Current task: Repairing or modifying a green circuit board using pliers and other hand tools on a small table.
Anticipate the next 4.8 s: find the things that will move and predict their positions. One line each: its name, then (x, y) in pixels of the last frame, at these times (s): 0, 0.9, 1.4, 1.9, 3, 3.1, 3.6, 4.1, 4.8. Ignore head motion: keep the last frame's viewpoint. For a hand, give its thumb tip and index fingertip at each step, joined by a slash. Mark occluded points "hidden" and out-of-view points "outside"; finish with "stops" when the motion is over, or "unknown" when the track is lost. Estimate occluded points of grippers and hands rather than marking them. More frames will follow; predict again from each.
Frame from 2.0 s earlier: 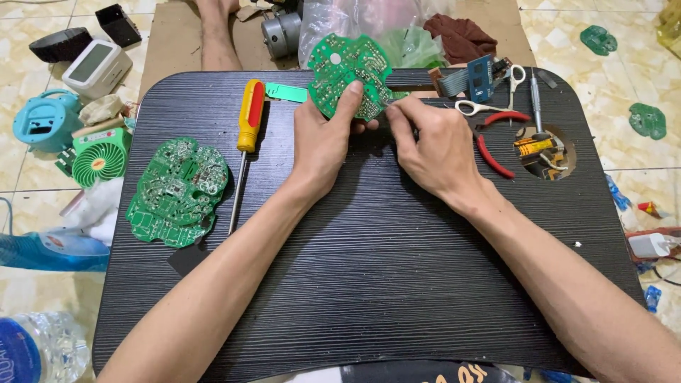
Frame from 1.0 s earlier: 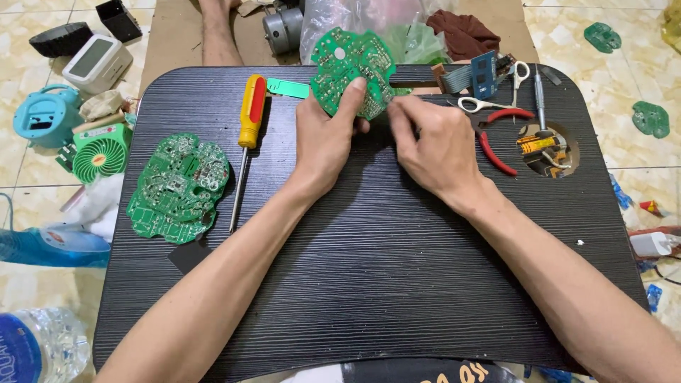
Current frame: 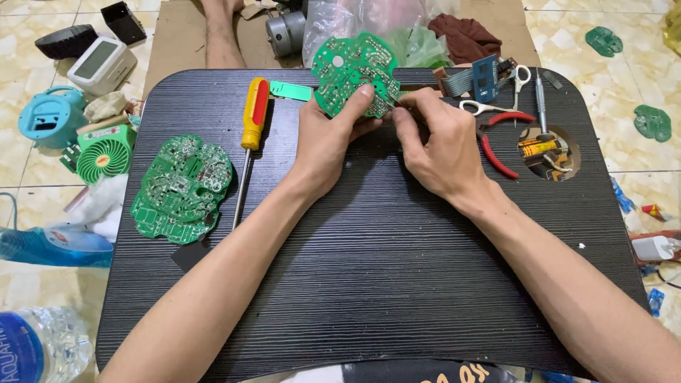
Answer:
metal tweezers: (397, 104) (399, 103) (393, 110) (389, 113) (391, 107) (390, 107) (391, 103) (388, 109) (385, 112)
right hand: (399, 108)/(396, 108) (401, 106)/(393, 106) (395, 113)/(390, 114) (389, 114)/(386, 119) (388, 111)/(388, 111) (391, 110)/(388, 114) (399, 107)/(392, 122) (389, 112)/(385, 111) (386, 115)/(383, 121)

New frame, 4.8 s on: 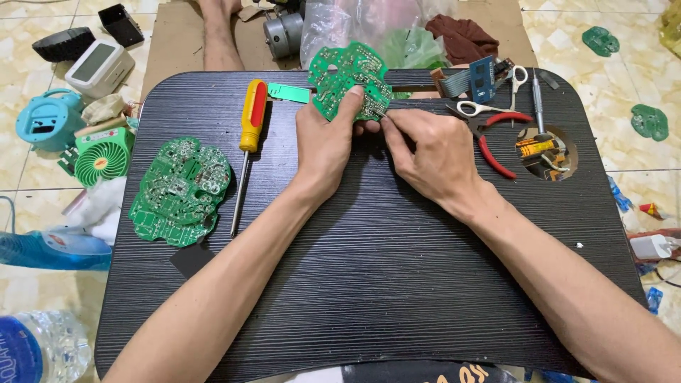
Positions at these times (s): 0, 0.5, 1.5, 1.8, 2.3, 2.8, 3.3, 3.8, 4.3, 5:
right hand: (384, 118)/(381, 123) (388, 114)/(386, 110) (390, 111)/(386, 117) (389, 113)/(386, 122) (391, 115)/(389, 129) (387, 114)/(388, 118) (385, 115)/(385, 117) (386, 114)/(386, 118) (386, 115)/(388, 119) (388, 111)/(390, 114)

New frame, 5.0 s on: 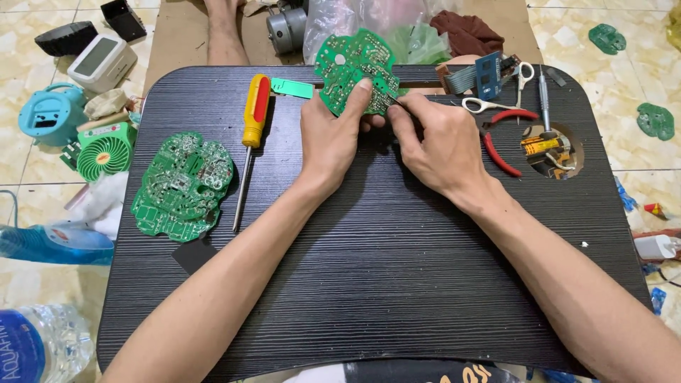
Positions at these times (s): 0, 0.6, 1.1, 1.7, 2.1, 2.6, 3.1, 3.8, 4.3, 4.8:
left hand: (370, 79)/(371, 98) (367, 79)/(367, 98) (367, 80)/(367, 96) (366, 82)/(368, 99) (365, 80)/(366, 96) (363, 76)/(363, 89) (366, 80)/(367, 80) (368, 82)/(374, 88) (369, 82)/(374, 84) (368, 85)/(373, 90)
right hand: (392, 107)/(394, 110) (400, 103)/(395, 112) (392, 110)/(393, 115) (390, 114)/(395, 129) (393, 108)/(393, 113) (397, 107)/(391, 112) (396, 106)/(394, 114) (403, 104)/(396, 121) stops

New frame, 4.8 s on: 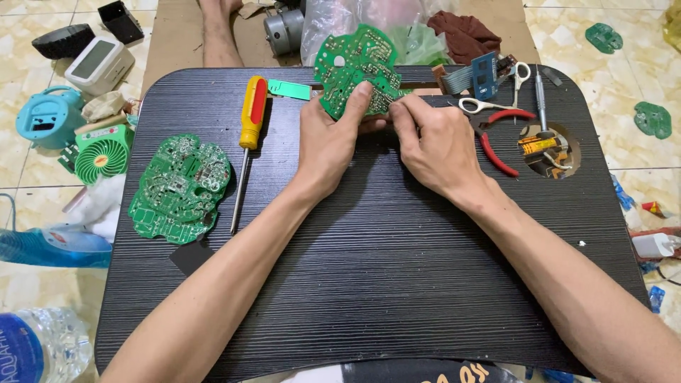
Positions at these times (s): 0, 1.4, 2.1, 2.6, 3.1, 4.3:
metal tweezers: (393, 100) (394, 102) (390, 105) (391, 101) (399, 96) (406, 99)
left hand: (364, 86)/(370, 91) (358, 80)/(360, 91) (360, 82)/(364, 95) (359, 77)/(359, 92) (371, 85)/(356, 89) (368, 98)/(364, 93)
right hand: (395, 106)/(394, 122) (394, 105)/(396, 112) (391, 110)/(392, 119) (393, 104)/(391, 113) (396, 99)/(392, 105) (399, 101)/(393, 105)

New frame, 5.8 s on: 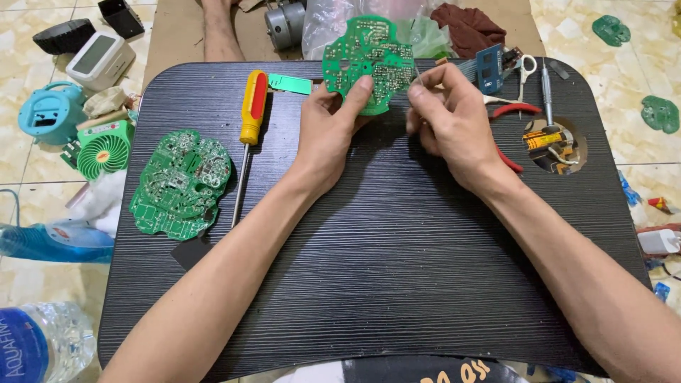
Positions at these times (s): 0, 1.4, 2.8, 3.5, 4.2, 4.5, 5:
green circuit board: (368, 65) (353, 79) (352, 80) (352, 82) (353, 80) (358, 82) (342, 79)
metal tweezers: (418, 80) (387, 152) (394, 137) (402, 116) (404, 123) (411, 122) (412, 105)
left hand: (365, 85)/(373, 89) (375, 97)/(388, 83) (377, 91)/(374, 83) (376, 89)/(371, 81) (376, 89)/(374, 81) (379, 92)/(379, 83) (366, 81)/(362, 77)
right hand: (415, 90)/(413, 90) (386, 105)/(384, 123) (384, 101)/(397, 118) (383, 102)/(401, 116) (388, 95)/(404, 112) (388, 99)/(410, 115) (412, 118)/(414, 114)

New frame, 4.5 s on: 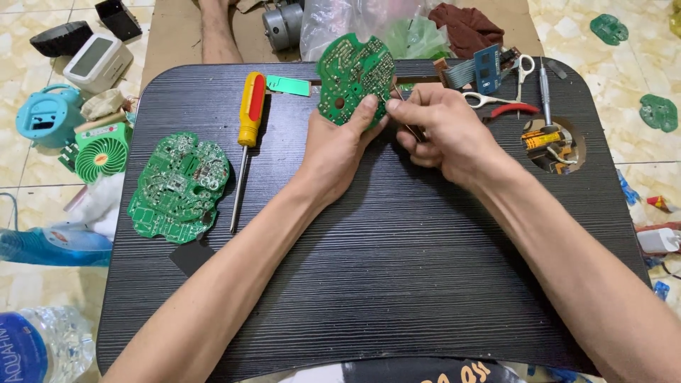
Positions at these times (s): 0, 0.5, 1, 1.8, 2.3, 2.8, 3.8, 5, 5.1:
green circuit board: (355, 80) (339, 76) (348, 84) (363, 92) (357, 89) stops
metal tweezers: (409, 119) (410, 102) (406, 153) stops
red-handled pliers: (494, 120) (494, 120) (474, 122) (422, 113) (413, 108) (414, 114) (424, 112) stops
left hand: (376, 90)/(376, 81) (364, 78)/(359, 74) (382, 93)/(365, 89) (374, 95)/(368, 96) (387, 106)/(368, 97) (388, 109)/(374, 108) (378, 89)/(365, 91) (369, 92)/(359, 93) (372, 98)/(360, 96)
right hand: (386, 97)/(408, 113) (410, 115)/(412, 112) (467, 126)/(469, 103) (421, 116)/(406, 94) (411, 114)/(408, 96) (408, 117)/(406, 101) (420, 118)/(414, 91) stops

